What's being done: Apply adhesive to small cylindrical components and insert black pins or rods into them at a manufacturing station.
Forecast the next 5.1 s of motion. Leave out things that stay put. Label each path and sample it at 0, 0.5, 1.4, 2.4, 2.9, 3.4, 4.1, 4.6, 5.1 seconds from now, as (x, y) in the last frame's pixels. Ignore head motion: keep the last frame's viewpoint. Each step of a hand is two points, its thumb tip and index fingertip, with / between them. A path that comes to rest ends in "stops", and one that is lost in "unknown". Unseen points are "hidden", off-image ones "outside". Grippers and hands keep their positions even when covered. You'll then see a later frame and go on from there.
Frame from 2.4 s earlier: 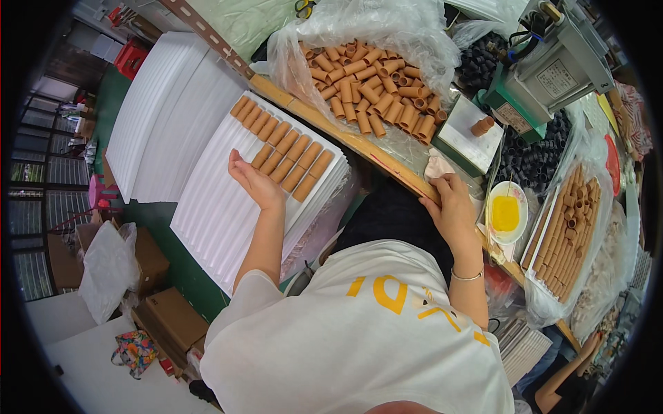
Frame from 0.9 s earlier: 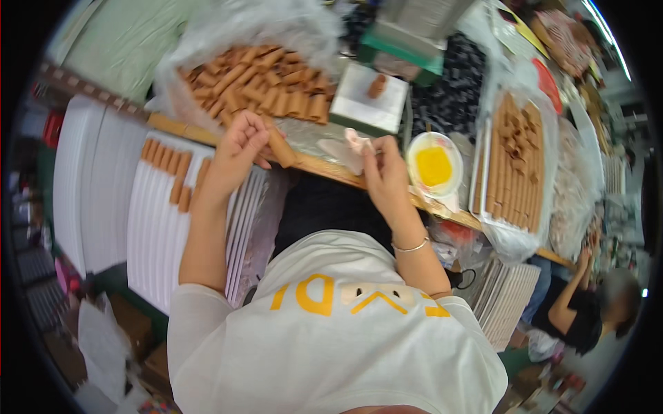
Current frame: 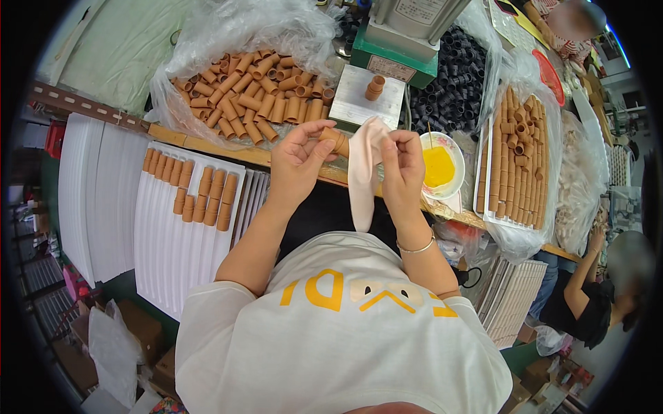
pale pink cloth: (364, 166) (358, 162) (358, 144) (363, 146) (351, 148) (350, 147) (364, 148) stops
assembled brown tube: (337, 143) (335, 146) (333, 139) (292, 140) (219, 155) (271, 151) (321, 157) (327, 151) (439, 153)
left hand: (332, 141)/(334, 123) (324, 141)/(326, 122) (331, 145)/(326, 124) (273, 141)/(271, 119) (210, 149)/(214, 131) (262, 144)/(271, 123) (315, 144)/(325, 128) (315, 142)/(324, 123) (366, 169)/(372, 140)
right hand: (380, 141)/(383, 137) (369, 149)/(367, 137) (353, 155)/(360, 152) (368, 148)/(371, 144) (362, 157)/(363, 146) (359, 168)/(360, 158) (333, 191)/(328, 167) (344, 190)/(347, 169) (437, 175)/(452, 161)

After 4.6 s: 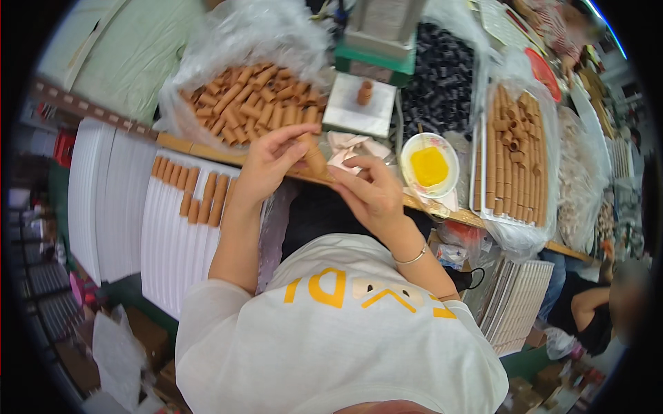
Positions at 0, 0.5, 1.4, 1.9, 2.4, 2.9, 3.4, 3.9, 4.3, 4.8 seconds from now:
assembled brown tube: (314, 156) (423, 150) hidden hidden hidden hidden hidden hidden hidden hidden
brown tube body: hidden hidden hidden hidden hidden hidden (381, 142) (403, 146) (386, 134) (370, 126)
black plastic insert: hidden hidden hidden hidden hidden hidden (428, 168) (429, 154) (399, 145) (390, 137)
short brown tube cap: hidden hidden hidden hidden hidden hidden hidden hidden (508, 154) (420, 155)
left hand: (302, 148)/(311, 131) (353, 172)/(358, 144) (324, 138)/(331, 135) (318, 160)/(321, 145) (340, 161)/(340, 155) (271, 110)/(272, 96) (375, 142)/(383, 132) (401, 147)/(407, 139) (382, 134)/(387, 126) (372, 132)/(367, 115)
right hand: (332, 191)/(332, 170) (421, 171)/(434, 156) (567, 146)/(570, 144) (467, 137)/(470, 134) (463, 127)/(466, 126) (461, 158)/(464, 156) (435, 177)/(435, 173) (430, 169)/(437, 163) (512, 155)/(522, 162) (415, 158)/(433, 141)

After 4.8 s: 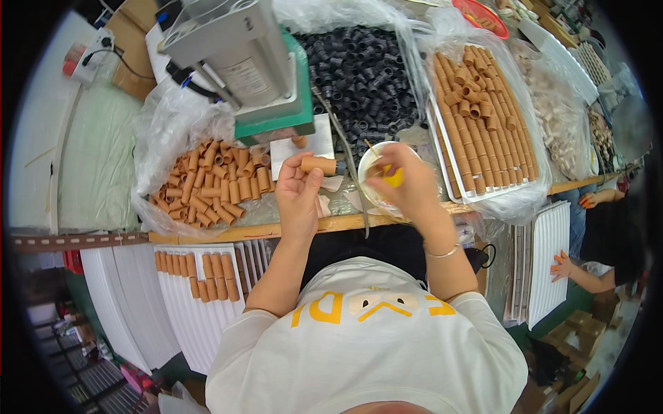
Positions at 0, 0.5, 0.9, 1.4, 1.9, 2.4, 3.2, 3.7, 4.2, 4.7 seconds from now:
brown tube body: (318, 166) (309, 175) (304, 181) (297, 189) (328, 194) (326, 193) (322, 192) (341, 190) (317, 185) (285, 195)
short brown tube cap: (379, 172) (322, 180) hidden hidden hidden hidden hidden hidden hidden hidden
brown tube body: hidden hidden hidden hidden hidden (237, 212) (344, 177) (356, 168) (333, 161) (312, 169)
black plastic insert: hidden hidden hidden hidden hidden hidden (397, 178) (376, 173) (352, 166) hidden
short brown tube cap: hidden hidden hidden hidden hidden hidden hidden hidden (490, 122) (335, 174)
left hand: (321, 171)/(312, 154) (318, 185)/(308, 169) (298, 151)/(289, 134) (297, 198)/(299, 171) (337, 196)/(325, 177) (231, 210)/(236, 204) (323, 174)/(338, 167) (345, 169)/(357, 166) (323, 163)/(329, 152) (308, 175)/(298, 159)
right hand: (376, 176)/(387, 154) (321, 193)/(318, 157) (313, 151)/(319, 138) (321, 178)/(326, 152) (344, 183)/(349, 173) (409, 122)/(417, 121) (403, 184)/(403, 179) (379, 185)/(384, 177) (489, 131)/(498, 129) (341, 187)/(338, 168)

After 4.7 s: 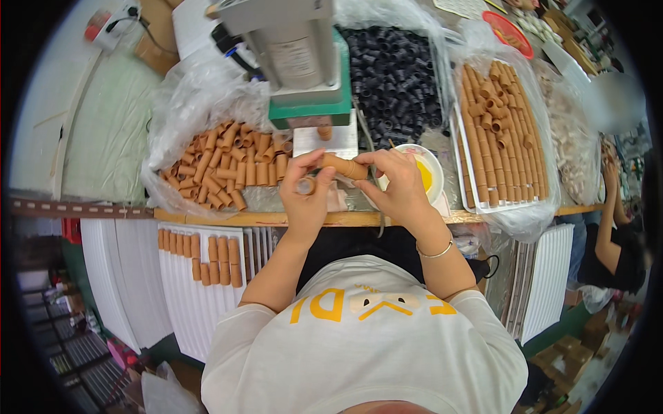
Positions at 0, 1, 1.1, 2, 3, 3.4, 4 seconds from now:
brown tube body: (305, 186) (319, 188) (333, 190) (253, 203) (359, 199) (350, 190) (337, 194)
brown tube body: (335, 164) (345, 184) (354, 184) (257, 188) (367, 186) (358, 179) (345, 180)
brown tube body: hidden hidden hidden (273, 185) (380, 186) (370, 178) hidden
black plastic insert: hidden hidden hidden hidden (403, 183) (391, 174) (363, 175)
short brown tube cap: hidden hidden hidden hidden hidden (506, 136) (378, 173)
left hand: (330, 168)/(321, 151) (336, 197)/(332, 173) (350, 200)/(340, 178) (275, 199)/(262, 185) (379, 195)/(376, 181) (379, 187)/(374, 172) (349, 188)/(346, 174)
right hand: (361, 184)/(361, 164) (346, 194)/(344, 174) (351, 188)/(354, 178) (443, 154)/(439, 144) (413, 193)/(416, 186) (500, 133)/(505, 141) (380, 184)/(383, 168)

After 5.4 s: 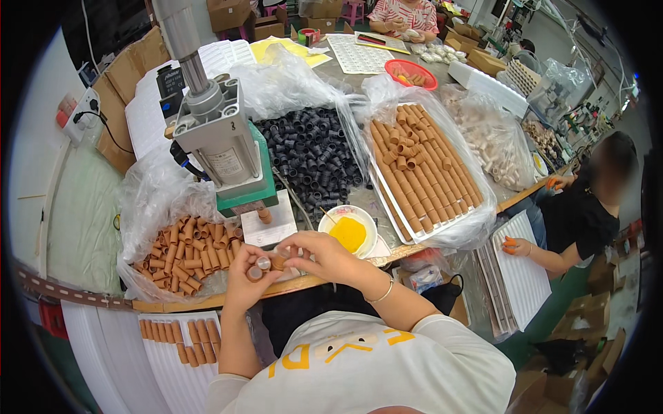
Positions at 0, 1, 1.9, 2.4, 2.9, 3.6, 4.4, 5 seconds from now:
brown tube body: (255, 273) (164, 359) stops
brown tube body: (263, 264) (171, 355) stops
brown tube body: (278, 262) (178, 353) stops
brown tube body: hidden hidden hidden hidden hidden (212, 242) (323, 241) (297, 239)
black plastic insert: hidden hidden hidden hidden hidden (350, 230) (339, 232) (311, 233)
left hand: (277, 273)/(262, 258) (181, 359)/(170, 357) (135, 358)/(118, 359) unknown
right hand: (289, 264)/(284, 242) (283, 305)/(280, 297) (305, 290)/(305, 282) (391, 218)/(391, 215) (381, 222)/(382, 218) (358, 235)/(358, 233) (353, 236)/(355, 228) (415, 173)/(418, 165)

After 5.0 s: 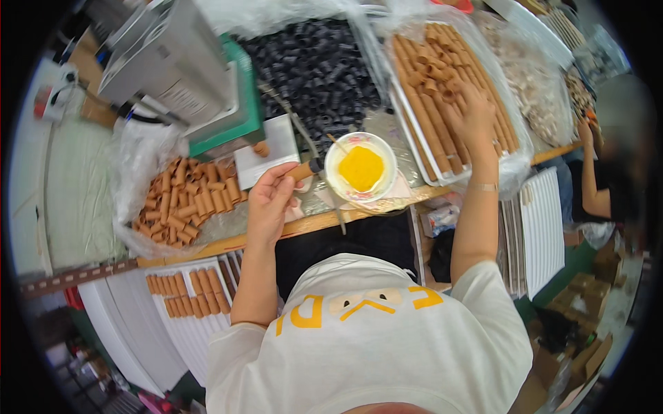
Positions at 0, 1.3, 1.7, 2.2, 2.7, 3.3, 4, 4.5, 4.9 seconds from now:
brown tube body: (299, 173) (271, 204) (309, 200) (221, 194) (222, 212) (298, 195) (287, 191) (286, 199) (270, 202)
brown tube body: hidden hidden hidden (233, 189) (247, 194) (323, 181) (314, 174) (313, 187) (327, 186)
black plastic insert: hidden hidden hidden hidden hidden (357, 168) (331, 170) (331, 184) hidden
short brown tube cap: hidden hidden hidden hidden hidden hidden (428, 83) (346, 183) hidden
left hand: (291, 178)/(295, 164) (269, 216)/(268, 186) (315, 209)/(296, 187) (241, 195)/(219, 195) (251, 204)/(232, 206) (321, 192)/(303, 192) (313, 186)/(294, 187) (308, 197)/(291, 197) (308, 203)/(280, 199)
right hand: (447, 102)/(451, 93) (286, 204)/(281, 173) (311, 205)/(316, 191) (357, 104)/(366, 98) (379, 110)/(381, 110) (369, 177)/(375, 172) (421, 89)/(440, 91) (354, 191)/(360, 178) (330, 197)/(325, 182)

